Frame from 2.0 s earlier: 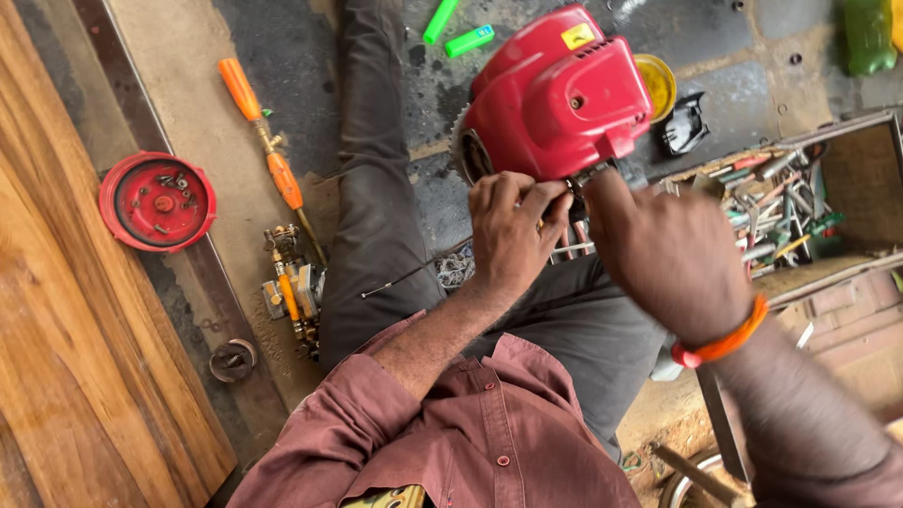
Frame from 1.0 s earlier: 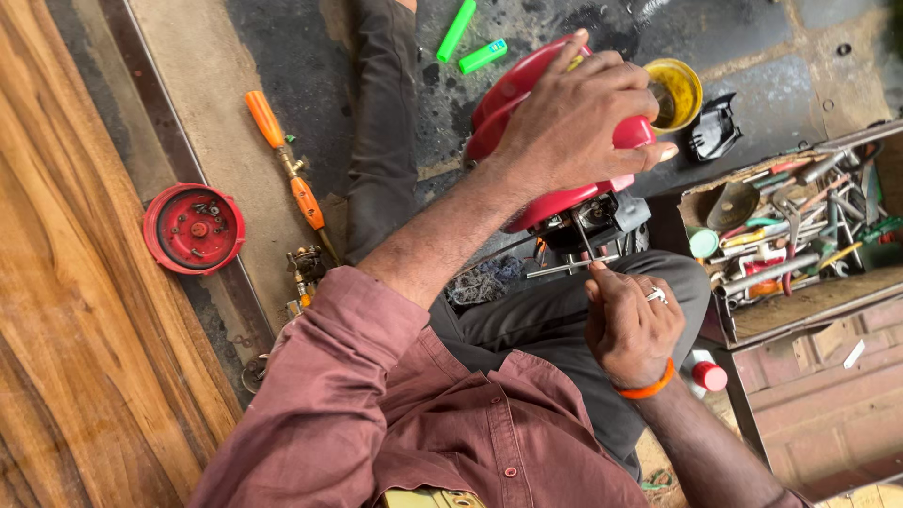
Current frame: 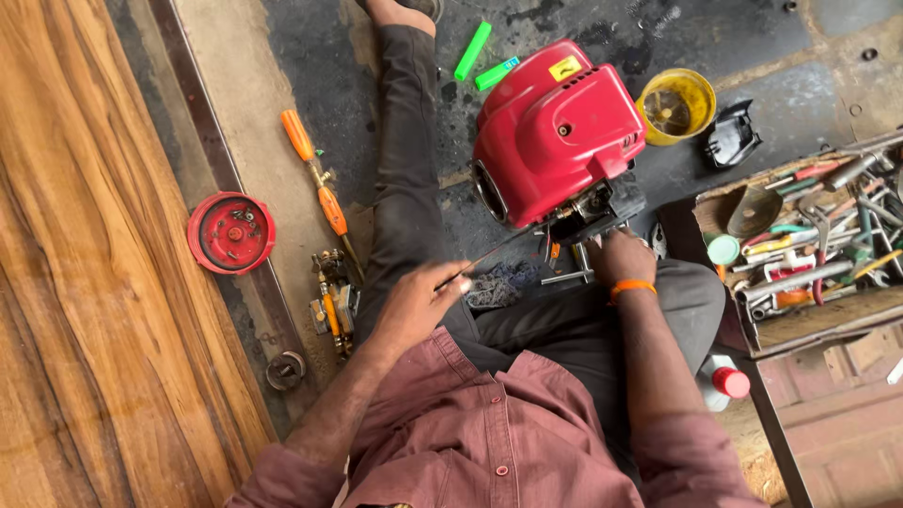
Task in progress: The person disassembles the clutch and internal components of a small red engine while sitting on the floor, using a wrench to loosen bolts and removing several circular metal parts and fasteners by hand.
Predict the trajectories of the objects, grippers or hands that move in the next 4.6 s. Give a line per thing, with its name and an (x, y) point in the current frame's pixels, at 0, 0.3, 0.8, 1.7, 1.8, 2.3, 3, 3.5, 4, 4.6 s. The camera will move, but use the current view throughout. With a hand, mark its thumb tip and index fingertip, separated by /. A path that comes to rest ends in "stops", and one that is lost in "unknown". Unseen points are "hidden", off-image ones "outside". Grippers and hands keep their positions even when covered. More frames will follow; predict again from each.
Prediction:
small red engine: (557, 138) (557, 138) (557, 138) (557, 138) (557, 138) (549, 159) (551, 142) (535, 160) (538, 147) (537, 134)
left hand: (468, 283)/(470, 262) (476, 278)/(489, 276) (415, 247)/(378, 208) (437, 222)/(419, 212) (450, 206)/(440, 189) (474, 79)/(522, 98) (498, 102)/(468, 98) (481, 147)/(455, 144) (484, 148)/(456, 148) (527, 109)/(501, 62)
right hand: (588, 239)/(609, 240) (593, 239)/(607, 236) (523, 485)/(530, 465) (572, 370)/(655, 321) (612, 300)/(725, 260) (544, 250)/(622, 216) (657, 119)/(627, 119) (608, 121)/(584, 133) (610, 98)/(585, 133) (562, 245)/(574, 231)

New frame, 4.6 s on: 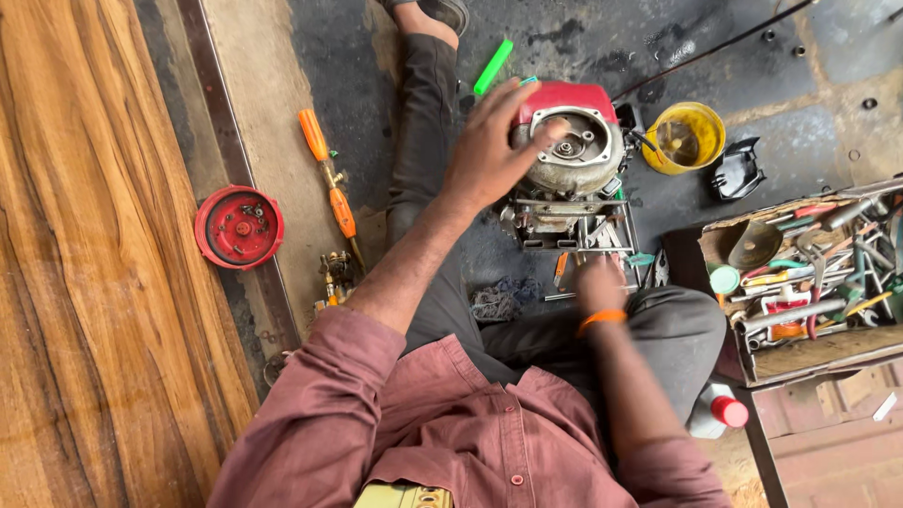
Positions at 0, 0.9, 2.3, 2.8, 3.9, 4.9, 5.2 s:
small red engine: (564, 155) (562, 163) (562, 155) (556, 156) (552, 167) (554, 216) (544, 225)
grey cleaning rag: (502, 299) (610, 238) (621, 214) (603, 220) (572, 284) (528, 312) (528, 312)
left hand: (556, 131)/(533, 84) (607, 176)/(575, 118) (611, 180)/(592, 121) (608, 179)/(587, 125) (520, 118)/(487, 88) (487, 180)/(488, 177) (477, 197)/(480, 191)
right hand: (572, 265)/(585, 251) (613, 258)/(629, 245) (591, 253)/(606, 241) (591, 254)/(599, 238) (562, 281)/(578, 273) (613, 266)/(602, 255) (620, 277)/(609, 267)

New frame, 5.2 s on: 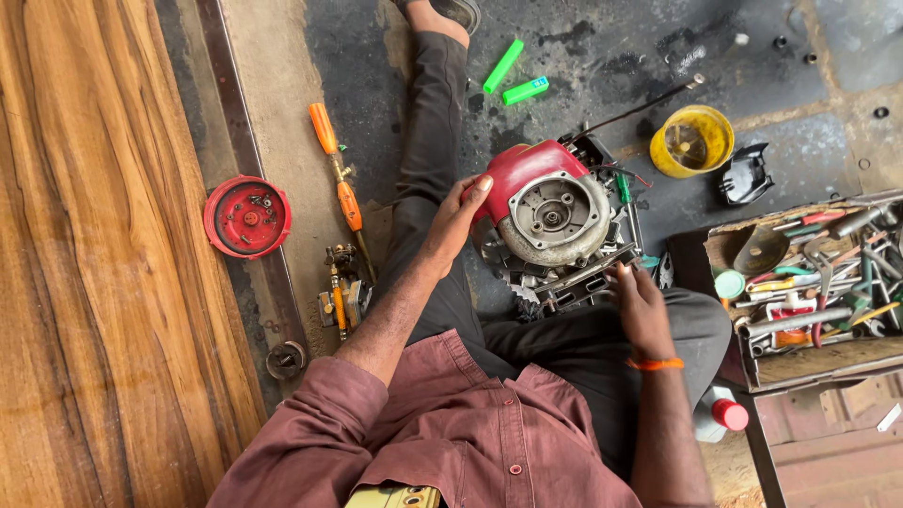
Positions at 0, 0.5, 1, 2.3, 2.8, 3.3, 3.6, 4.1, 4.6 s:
small red engine: (552, 214) (558, 204) (576, 212) (587, 260) stops
round metal clutch with spring: (285, 358) (285, 358) (285, 358) (285, 358) (285, 358) (282, 360) (285, 358) (312, 277) (628, 328)
left hand: (485, 183)/(488, 178) (487, 170)/(490, 167) (510, 169)/(505, 156) (457, 284)/(401, 250) (335, 304)/(338, 317) (311, 349)/(248, 361) (314, 352)/(255, 350) (351, 283)/(267, 241) (614, 376)/(644, 227)
right hand: (627, 270)/(616, 260) (666, 281)/(669, 273) (624, 280)/(613, 256) (728, 346)/(764, 334) (608, 287)/(634, 281) (599, 288)/(621, 279) (600, 303)/(619, 292) (655, 327)/(666, 304) (676, 327)/(648, 286)

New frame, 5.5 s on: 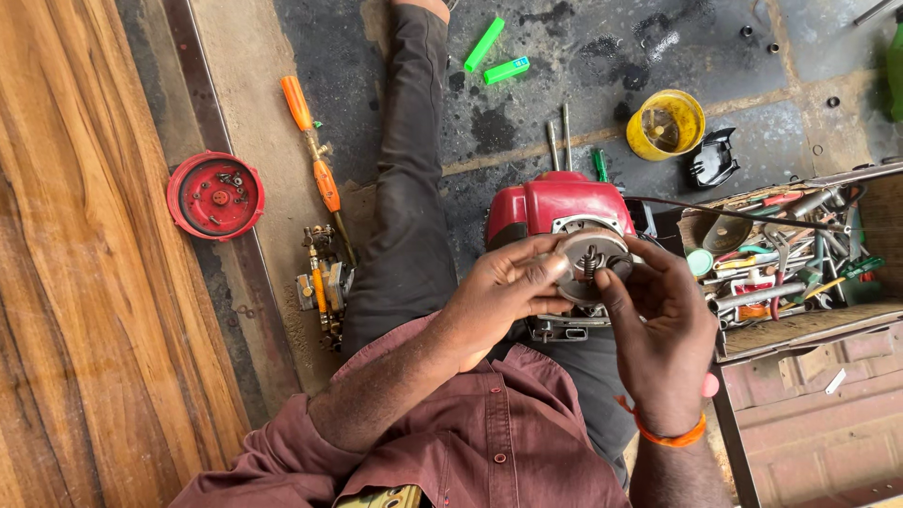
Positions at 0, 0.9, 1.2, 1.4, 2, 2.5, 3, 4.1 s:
round metal clutch with spring: (591, 265) (555, 281) (561, 283) (560, 282) (548, 262) (538, 273) (425, 325) (504, 317)
clutch bolt: (619, 268) (632, 277) (636, 280) (665, 280) (525, 277) (509, 295) (403, 353) (483, 337)
left hand: (555, 259)/(575, 247) (555, 263)/(550, 258) (549, 255)/(548, 256) (543, 252)/(547, 253) (514, 232)/(551, 237) (458, 254)/(475, 239) (234, 312)/(223, 310) (497, 268)/(505, 268)
right hand: (604, 280)/(632, 244) (569, 281)/(585, 262) (668, 283)/(652, 282) (674, 273)/(647, 269) (573, 291)/(597, 261) (558, 288)/(556, 286) (440, 337)/(430, 332) (523, 320)/(508, 313)

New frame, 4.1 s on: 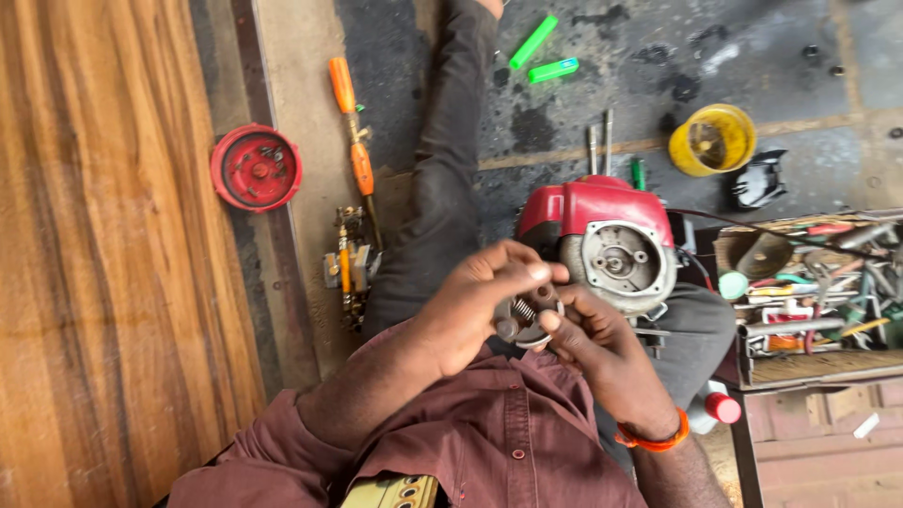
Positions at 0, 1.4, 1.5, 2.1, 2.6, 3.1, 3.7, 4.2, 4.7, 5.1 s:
round metal clutch with spring: (528, 313) (563, 316) (562, 317) (560, 301) (570, 306) (562, 294) (565, 293) (576, 303) stops
clutch bolt: (506, 329) hidden hidden hidden hidden hidden (597, 285) (610, 273) (616, 278) (618, 276)
clutch bolt: hidden (593, 283) (588, 285) (587, 291) (583, 282) (575, 266) hidden hidden hidden hidden
left hand: (530, 261)/(537, 263) (577, 278)/(577, 281) (575, 277)/(577, 278) (557, 248)/(576, 250) (561, 273)/(581, 253) (560, 260)/(580, 242) (569, 260)/(585, 252) (593, 275)/(600, 270) stops
right hand: (549, 317)/(534, 308) (598, 296)/(619, 258) (592, 300)/(611, 261) (604, 303)/(596, 279) (590, 295)/(594, 271) (561, 329)/(577, 277) (594, 303)/(600, 273) (623, 275)/(629, 258) (633, 273)/(635, 272) (640, 267)/(646, 274)

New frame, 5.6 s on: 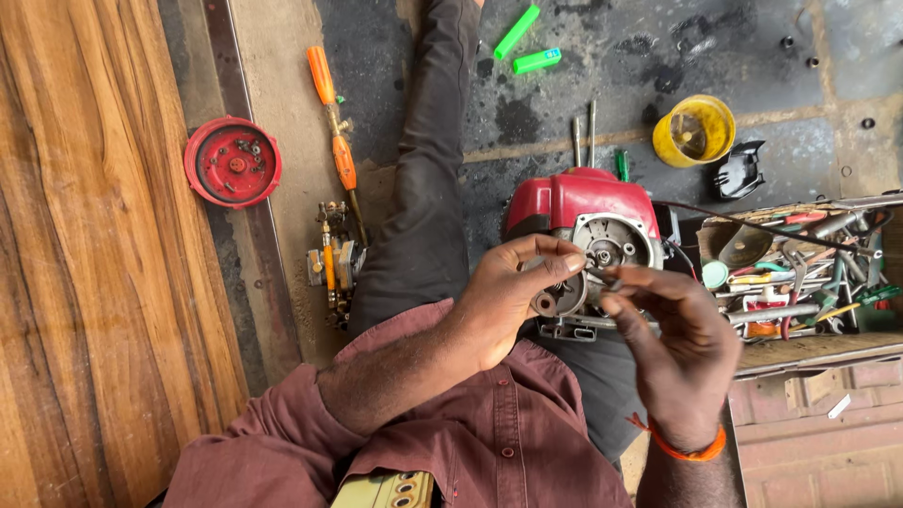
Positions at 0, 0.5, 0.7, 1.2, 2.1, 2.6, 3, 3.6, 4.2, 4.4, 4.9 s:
round metal clutch with spring: (559, 289) (560, 292) (564, 295) (563, 279) (564, 276) (560, 262) (588, 259) (583, 263) (593, 268) (605, 269) (638, 285)
clutch bolt: (604, 278) (596, 278) (601, 277) (592, 301) (549, 298) (558, 289) hidden hidden hidden hidden hidden
left hand: (570, 263)/(577, 258) (573, 263)/(582, 257) (578, 266)/(586, 261) (558, 258)/(576, 235) (560, 260)/(585, 228) (545, 238)/(539, 189) (559, 246)/(556, 188) (558, 254)/(569, 235) (568, 269)/(571, 244) (555, 267)/(557, 239) (245, 282)/(229, 270)
right hand: (609, 305)/(629, 277) (591, 304)/(617, 283) (590, 304)/(621, 259) (596, 318)/(591, 292) (558, 322)/(568, 298) (587, 298)/(637, 264) (584, 298)/(594, 246) (603, 298)/(598, 256) (616, 290)/(616, 253) (637, 286)/(632, 266) (642, 295)/(641, 269)

